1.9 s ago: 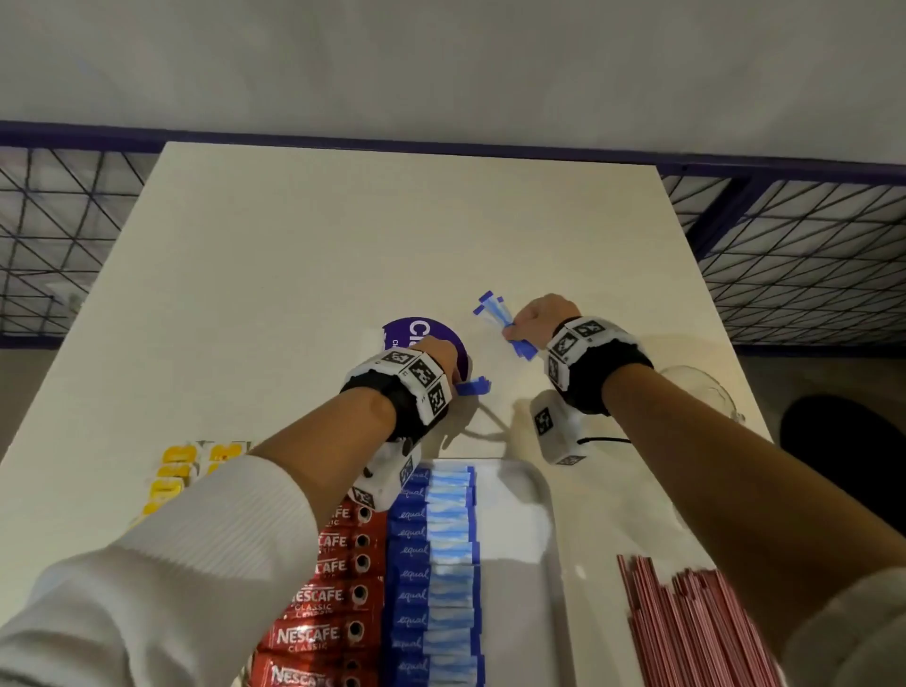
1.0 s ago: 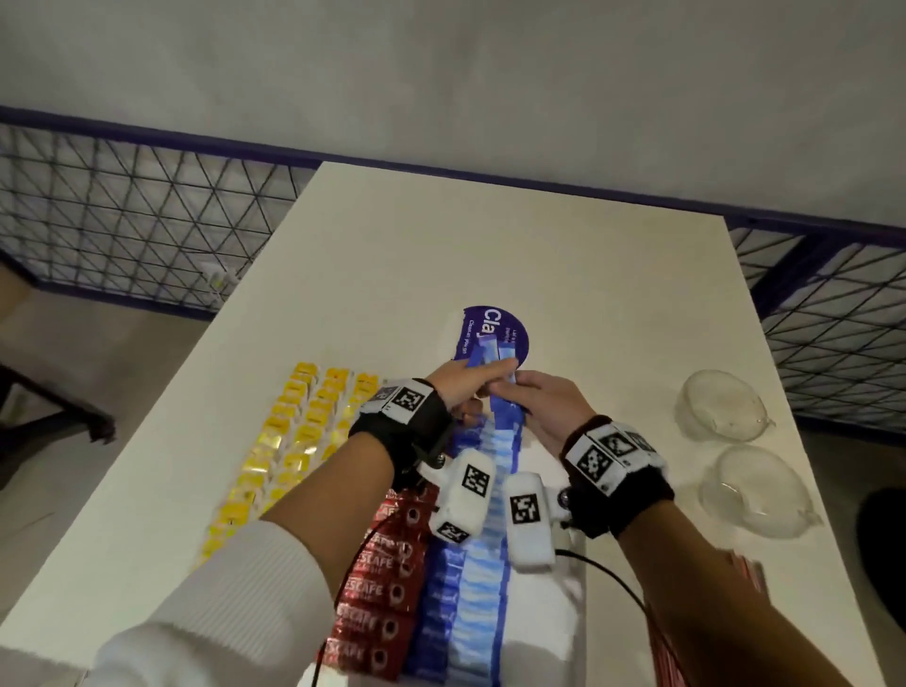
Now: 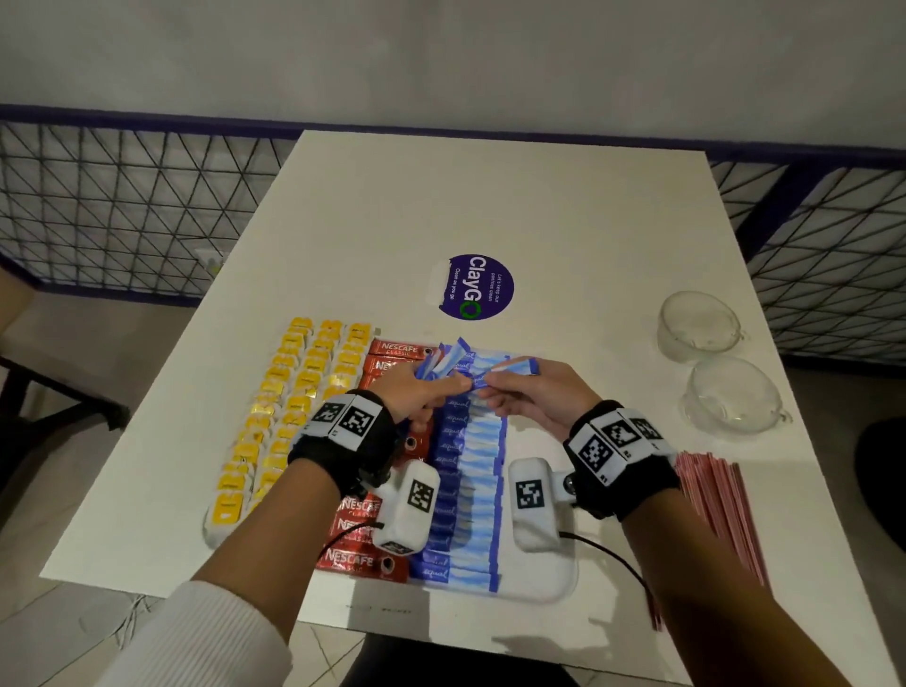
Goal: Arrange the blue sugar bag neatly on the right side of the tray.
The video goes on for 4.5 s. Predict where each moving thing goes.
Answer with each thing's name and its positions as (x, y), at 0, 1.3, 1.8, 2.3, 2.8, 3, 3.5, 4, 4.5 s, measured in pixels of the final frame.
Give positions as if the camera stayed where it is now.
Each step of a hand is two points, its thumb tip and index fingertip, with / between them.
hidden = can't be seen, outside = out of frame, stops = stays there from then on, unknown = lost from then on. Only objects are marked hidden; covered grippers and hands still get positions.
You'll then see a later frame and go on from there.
bunch of blue sugar sachets: (447, 363) (445, 354) (444, 344) (462, 353) (433, 347) (432, 357) (435, 363) (434, 359) (469, 360)
left hand: (470, 378)/(449, 388) (451, 369)/(436, 368) (451, 361)/(435, 356) (479, 370)/(465, 373) (457, 353)/(449, 365) (448, 355)/(448, 357) (440, 375)/(437, 366) (446, 370)/(438, 370) (491, 376)/(490, 394)
right hand: (485, 377)/(485, 380) (502, 389)/(508, 391) (500, 372)/(513, 384) (473, 348)/(475, 340) (504, 367)/(501, 364) (504, 388)/(505, 379) (499, 402)/(510, 397) (496, 397)/(515, 395) (475, 363)/(480, 364)

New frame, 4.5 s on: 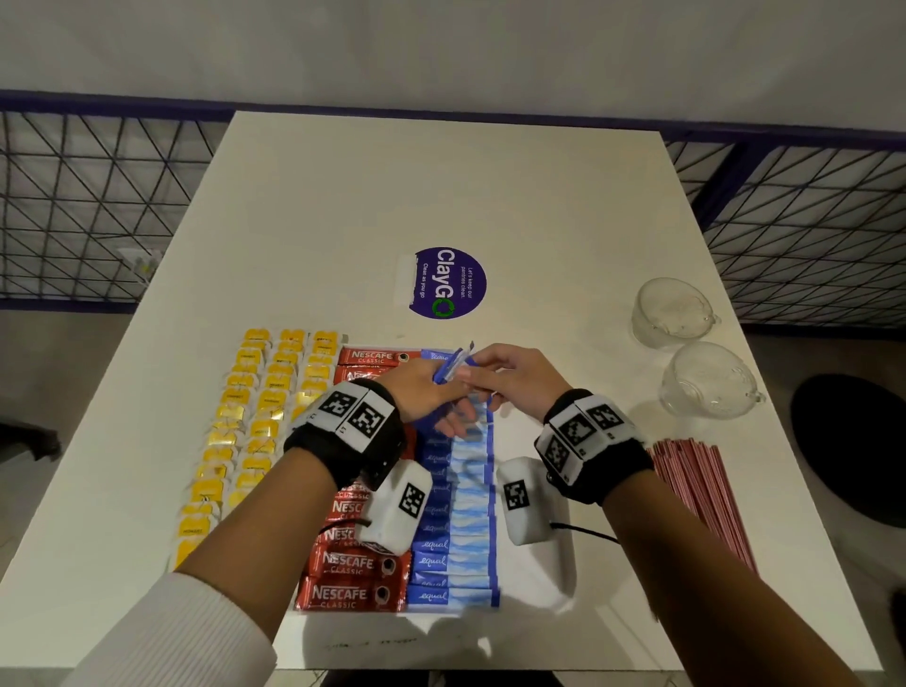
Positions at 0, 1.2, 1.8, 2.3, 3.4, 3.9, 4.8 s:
bunch of blue sugar sachets: (452, 367) (403, 380) (397, 377) (414, 390) (463, 380) (433, 397) (399, 400)
left hand: (476, 382)/(477, 402) (427, 396)/(432, 394) (412, 379)/(405, 384) (425, 400)/(423, 395) (489, 395)/(458, 412) (445, 397)/(440, 424) (426, 412)/(419, 414)
right hand: (457, 369)/(462, 370) (488, 394)/(483, 386) (492, 396)/(488, 393) (486, 411)/(488, 413) (470, 380)/(480, 388) (491, 394)/(493, 401) (488, 431)/(490, 427)

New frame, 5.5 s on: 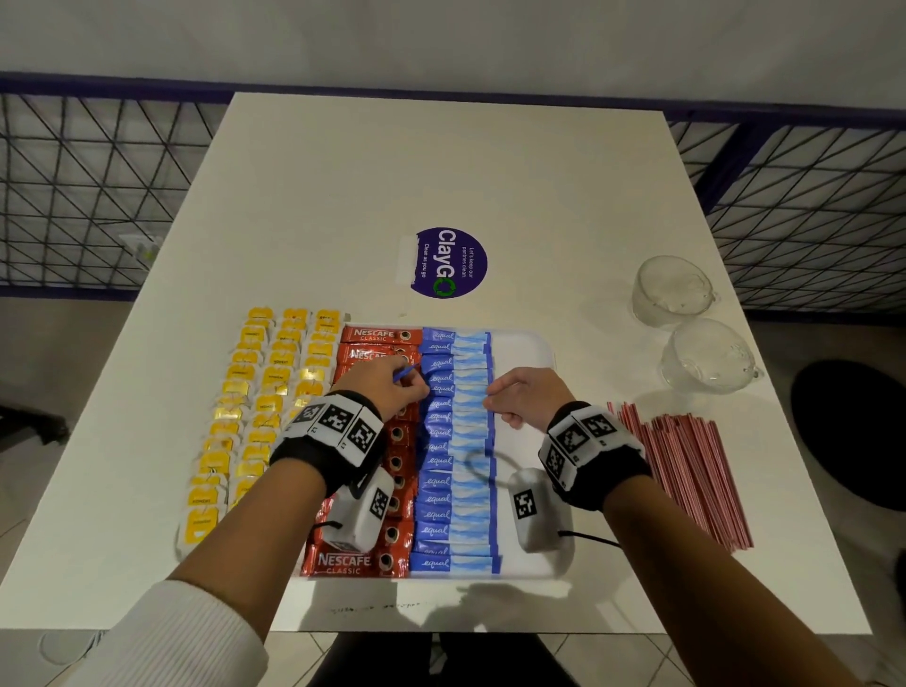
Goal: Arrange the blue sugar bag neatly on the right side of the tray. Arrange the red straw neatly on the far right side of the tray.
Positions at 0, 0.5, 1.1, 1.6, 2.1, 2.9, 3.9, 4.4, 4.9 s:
bunch of blue sugar sachets: (405, 373) (460, 369) (456, 356) (470, 391) (466, 417) (463, 413) hidden hidden hidden
left hand: (424, 381)/(414, 386) (475, 380)/(458, 404) (462, 359)/(463, 370) (455, 404)/(453, 393) (439, 409)/(441, 406) (439, 394)/(437, 392) (183, 435)/(186, 418) (214, 429)/(207, 407) (385, 387)/(390, 371)
right hand: (484, 400)/(491, 397) (466, 364)/(468, 368) (461, 393)/(472, 401) (487, 378)/(497, 373) (494, 421)/(497, 425) (487, 410)/(505, 421) (555, 446)/(576, 426) (565, 486)/(566, 496) (693, 482)/(760, 464)

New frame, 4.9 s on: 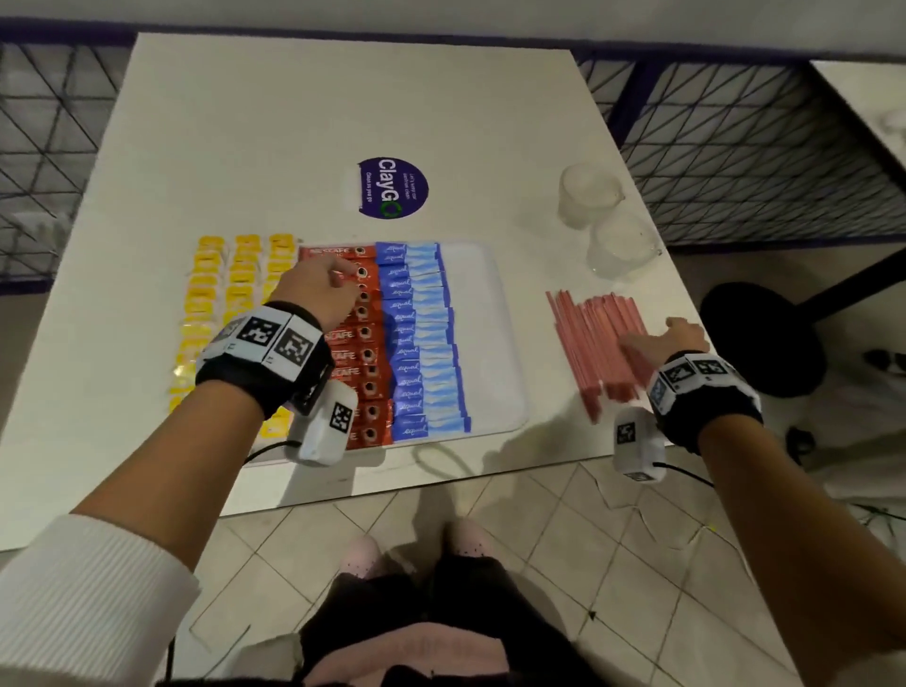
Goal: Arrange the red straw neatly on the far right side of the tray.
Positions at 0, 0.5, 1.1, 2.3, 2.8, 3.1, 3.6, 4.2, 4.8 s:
bundle of red straws: (623, 337) (616, 330) (610, 310) (557, 312) (565, 339) (560, 327) (550, 305) (507, 311) (486, 302)
left hand: (350, 277)/(353, 269) (480, 294)/(481, 285) (544, 320)/(541, 322) (609, 318)/(579, 325) (612, 355)/(605, 338) unknown
right hand: (619, 342)/(668, 323) (599, 341)/(633, 344) (600, 336)/(629, 344) (542, 347)/(524, 330) (547, 361)/(538, 344) unknown

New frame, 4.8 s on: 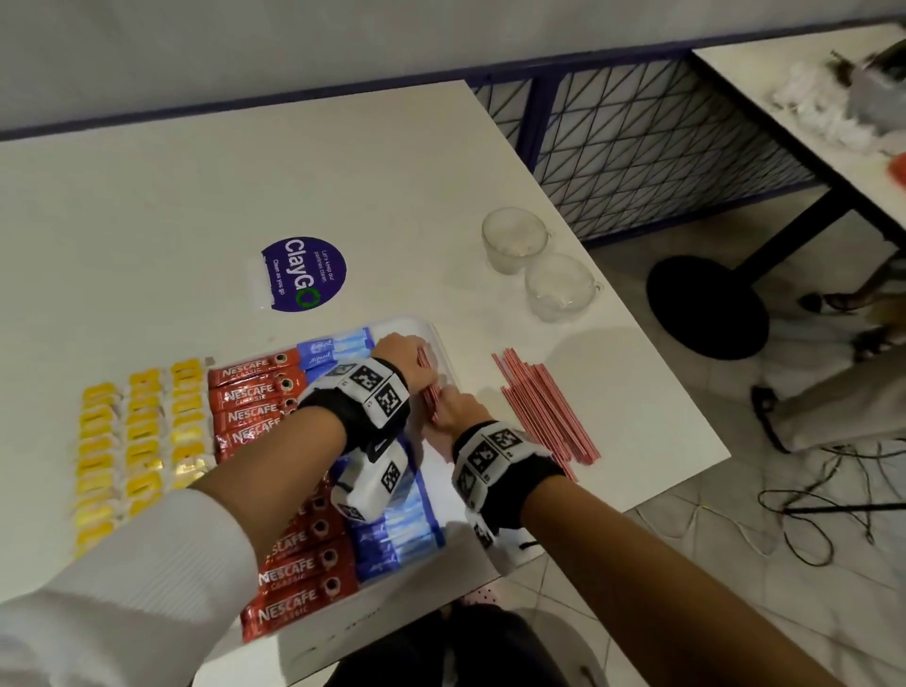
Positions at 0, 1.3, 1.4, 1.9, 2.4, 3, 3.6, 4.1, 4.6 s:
bundle of red straws: (430, 388) (425, 409) (434, 402) stops
bundle of red straws: (545, 411) (545, 411) (545, 411) (543, 398) (535, 387) (520, 363) (558, 372) (534, 379) (533, 383)
left hand: (437, 364)/(417, 336) (398, 347)/(402, 337) (412, 346)/(416, 339) (503, 374)/(507, 375) (539, 409)/(554, 424) (546, 341)/(550, 362) (585, 354)/(574, 372) (586, 369)/(567, 386) (570, 378)/(558, 399)
right hand: (419, 413)/(435, 398) (413, 419)/(452, 400) (427, 404)/(461, 392) (531, 428)/(565, 400) (558, 399)/(558, 393) (538, 394)/(517, 383) unknown

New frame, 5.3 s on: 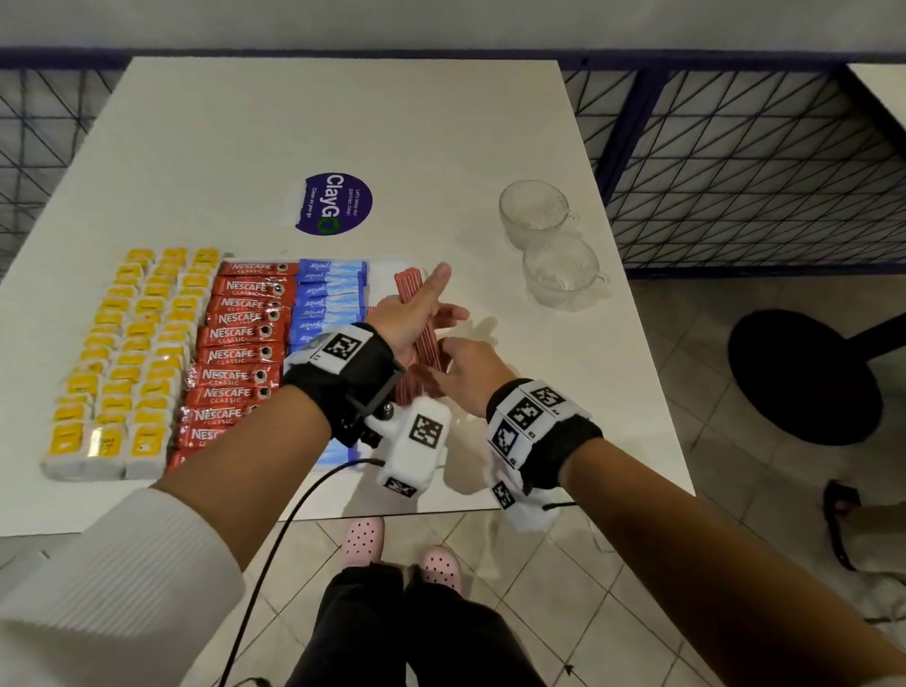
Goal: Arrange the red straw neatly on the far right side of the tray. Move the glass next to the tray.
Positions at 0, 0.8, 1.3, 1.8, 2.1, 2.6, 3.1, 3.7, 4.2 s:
bundle of red straws: (420, 320) (396, 340) (403, 350) (408, 351) (408, 351) (409, 342) stops
white tray of sachets: (252, 363) (252, 363) (252, 363) (252, 363) (252, 363) (252, 363) (250, 368) (236, 324) (241, 208)
left hand: (448, 262)/(459, 312) (398, 334)/(403, 338) (392, 335)/(382, 342) (386, 349)/(379, 314) (384, 346)/(380, 313) (260, 296)/(263, 304) (59, 358)/(28, 362) (73, 321)/(78, 311) (85, 197)/(107, 194)
right hand: (414, 363)/(425, 367) (369, 364)/(390, 376) (392, 342)/(403, 363) (398, 336)/(408, 349) (403, 344)/(412, 345) (435, 338)/(440, 357) (422, 348)/(425, 370) (417, 312)/(424, 320) (402, 196)/(409, 207)

